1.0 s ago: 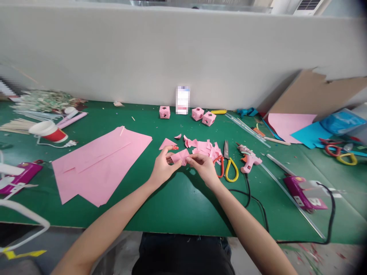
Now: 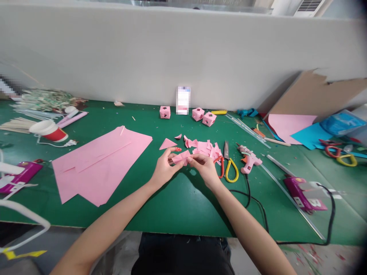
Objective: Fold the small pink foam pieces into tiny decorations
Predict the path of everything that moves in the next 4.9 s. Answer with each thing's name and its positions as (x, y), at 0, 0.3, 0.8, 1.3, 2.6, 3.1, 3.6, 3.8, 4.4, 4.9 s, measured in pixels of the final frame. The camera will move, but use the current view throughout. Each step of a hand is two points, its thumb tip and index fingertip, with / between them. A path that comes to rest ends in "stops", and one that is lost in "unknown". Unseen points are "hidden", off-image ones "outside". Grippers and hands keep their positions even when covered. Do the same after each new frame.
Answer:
right hand: (187, 158)/(187, 159) (188, 157)/(187, 159) (188, 158)/(187, 159) (188, 160)/(190, 164) (184, 162)/(183, 169) (182, 164)/(183, 168) (183, 162)/(184, 166) (184, 162)/(185, 167) (186, 159)/(185, 162) (189, 156)/(190, 161)

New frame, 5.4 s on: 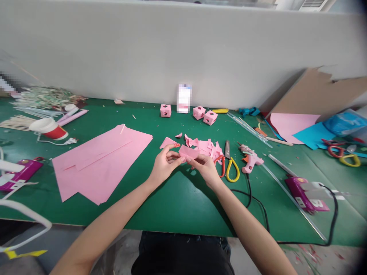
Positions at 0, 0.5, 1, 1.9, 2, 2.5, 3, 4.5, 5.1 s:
right hand: (186, 159)/(185, 159) (185, 159)/(188, 163) (193, 154)/(189, 157) (186, 162)/(187, 161) (186, 162)/(187, 160) (186, 162)/(185, 160) (188, 159)/(188, 160) (188, 158)/(188, 160) (186, 159)/(189, 166)

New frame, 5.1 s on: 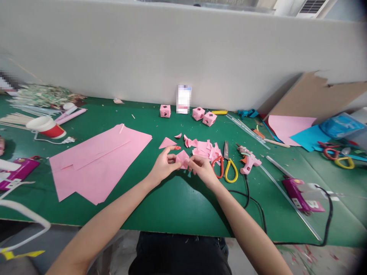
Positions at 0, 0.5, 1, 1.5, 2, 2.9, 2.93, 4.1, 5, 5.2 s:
left hand: (183, 164)/(180, 149) (182, 162)/(179, 149) (182, 159)/(177, 148) (181, 158)/(176, 148) (182, 159)/(176, 148) (185, 161)/(178, 148) (185, 161)/(179, 148) (180, 156)/(176, 147) (183, 160)/(180, 148) (183, 160)/(181, 149)

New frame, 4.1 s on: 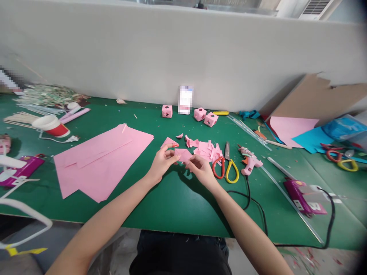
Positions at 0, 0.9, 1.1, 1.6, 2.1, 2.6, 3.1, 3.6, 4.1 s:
right hand: (185, 160)/(187, 164) (186, 161)/(187, 162) (186, 161)/(189, 162) (185, 162)/(189, 165) (186, 160)/(187, 162) (187, 159)/(188, 160) (188, 158)/(187, 161) (195, 154)/(189, 163) (188, 158)/(187, 162)

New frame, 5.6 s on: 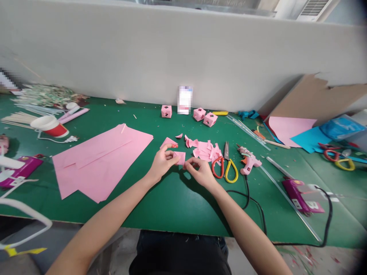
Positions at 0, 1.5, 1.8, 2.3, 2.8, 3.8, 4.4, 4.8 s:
small folded pink foam piece: (179, 157) (181, 159) (183, 157) (182, 158) (185, 155) (181, 160) (183, 159) (187, 156)
right hand: (185, 162)/(184, 168) (184, 161)/(183, 166) (185, 160)/(187, 166) (186, 159)/(184, 164) (187, 158)/(190, 152) (184, 164)/(185, 156) (187, 160)/(187, 156) (194, 154)/(195, 152)

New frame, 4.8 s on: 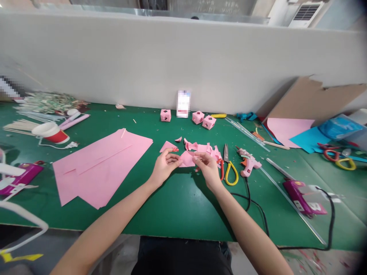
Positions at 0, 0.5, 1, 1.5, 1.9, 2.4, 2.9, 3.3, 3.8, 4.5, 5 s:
right hand: (193, 157)/(194, 155) (193, 159)/(194, 154) (189, 165)/(183, 160) (185, 165)/(184, 157) (187, 163)/(185, 154) (187, 165)/(186, 158) (188, 162)/(187, 161) (187, 163)/(186, 162) (186, 164)/(185, 163) (190, 159)/(190, 154) (190, 160)/(190, 158)

